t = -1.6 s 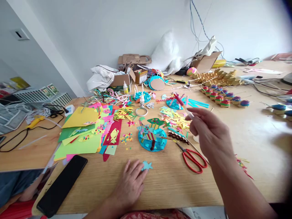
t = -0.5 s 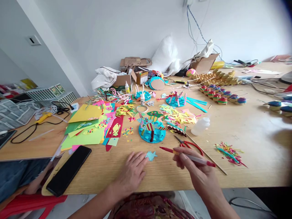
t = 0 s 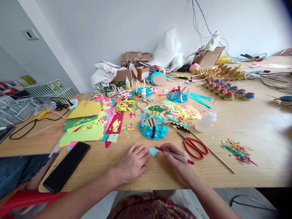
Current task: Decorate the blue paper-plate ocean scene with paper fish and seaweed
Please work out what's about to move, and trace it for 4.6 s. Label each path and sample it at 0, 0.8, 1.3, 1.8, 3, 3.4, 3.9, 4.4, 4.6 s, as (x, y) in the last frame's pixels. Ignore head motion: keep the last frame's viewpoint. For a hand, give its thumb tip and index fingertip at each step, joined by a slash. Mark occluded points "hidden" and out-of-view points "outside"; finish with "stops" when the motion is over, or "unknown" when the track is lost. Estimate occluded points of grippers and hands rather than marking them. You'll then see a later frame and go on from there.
left hand: (148, 169)/(153, 155) (151, 160)/(156, 154) (152, 163)/(156, 155) stops

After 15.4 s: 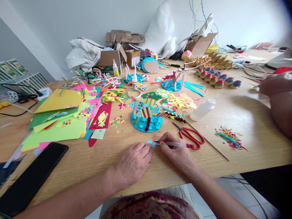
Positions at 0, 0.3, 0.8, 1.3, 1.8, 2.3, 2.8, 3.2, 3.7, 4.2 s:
red and white pen: (174, 144) (174, 144) (175, 144) (175, 144) (174, 144) (174, 144) (171, 146) (169, 147) stops
left hand: (150, 161)/(154, 150) (150, 162)/(154, 150) (150, 162)/(154, 150) (150, 161)/(154, 149) (150, 162)/(154, 150) (149, 162)/(153, 152) (148, 161)/(154, 151) (147, 159)/(151, 156) stops
right hand: (161, 142)/(161, 146) (162, 142)/(161, 146) (162, 143)/(161, 146) (162, 144)/(160, 147) (162, 143)/(160, 146) (162, 142)/(161, 145) (157, 143)/(156, 147) (155, 145)/(154, 148) stops

